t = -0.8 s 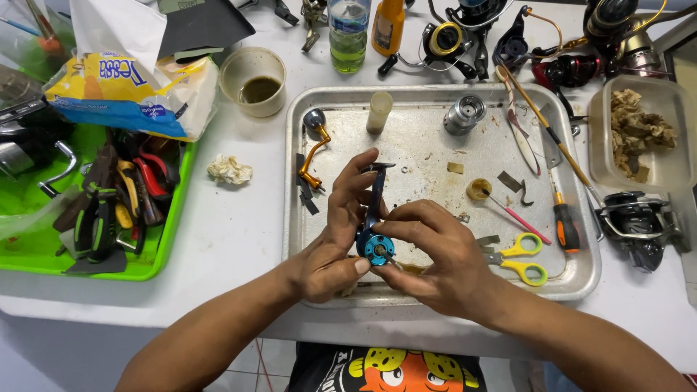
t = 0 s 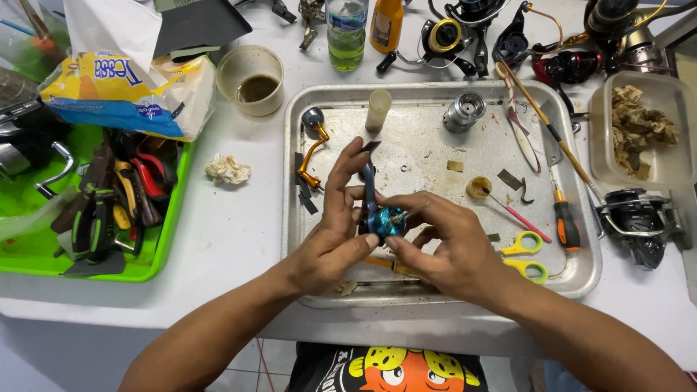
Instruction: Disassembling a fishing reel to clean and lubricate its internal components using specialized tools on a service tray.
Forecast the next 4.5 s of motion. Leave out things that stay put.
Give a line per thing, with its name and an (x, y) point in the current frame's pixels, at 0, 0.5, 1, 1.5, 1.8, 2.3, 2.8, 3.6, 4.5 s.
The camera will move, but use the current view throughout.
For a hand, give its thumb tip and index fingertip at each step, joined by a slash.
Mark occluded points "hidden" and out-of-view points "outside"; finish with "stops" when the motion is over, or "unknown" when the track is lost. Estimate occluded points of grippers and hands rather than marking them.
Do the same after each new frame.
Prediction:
dark blue fishing reel body with teal collar: (378, 216) (380, 206) (371, 205) (365, 214) (364, 222) (378, 232) (382, 233) (390, 239) (378, 217)
left hand: (377, 238)/(366, 154) (396, 237)/(321, 152) (384, 227)/(384, 192) (397, 242)/(380, 188) (400, 249)/(378, 192) (382, 256)/(399, 203) (377, 254)/(402, 225) (374, 240)/(409, 231) (386, 226)/(391, 209)
right hand: (389, 242)/(379, 201) (412, 229)/(394, 198) (404, 229)/(390, 189) (398, 236)/(385, 199) (395, 247)/(386, 206) (384, 266)/(386, 227) (384, 264)/(387, 224) (387, 273)/(389, 229) (406, 244)/(395, 203)

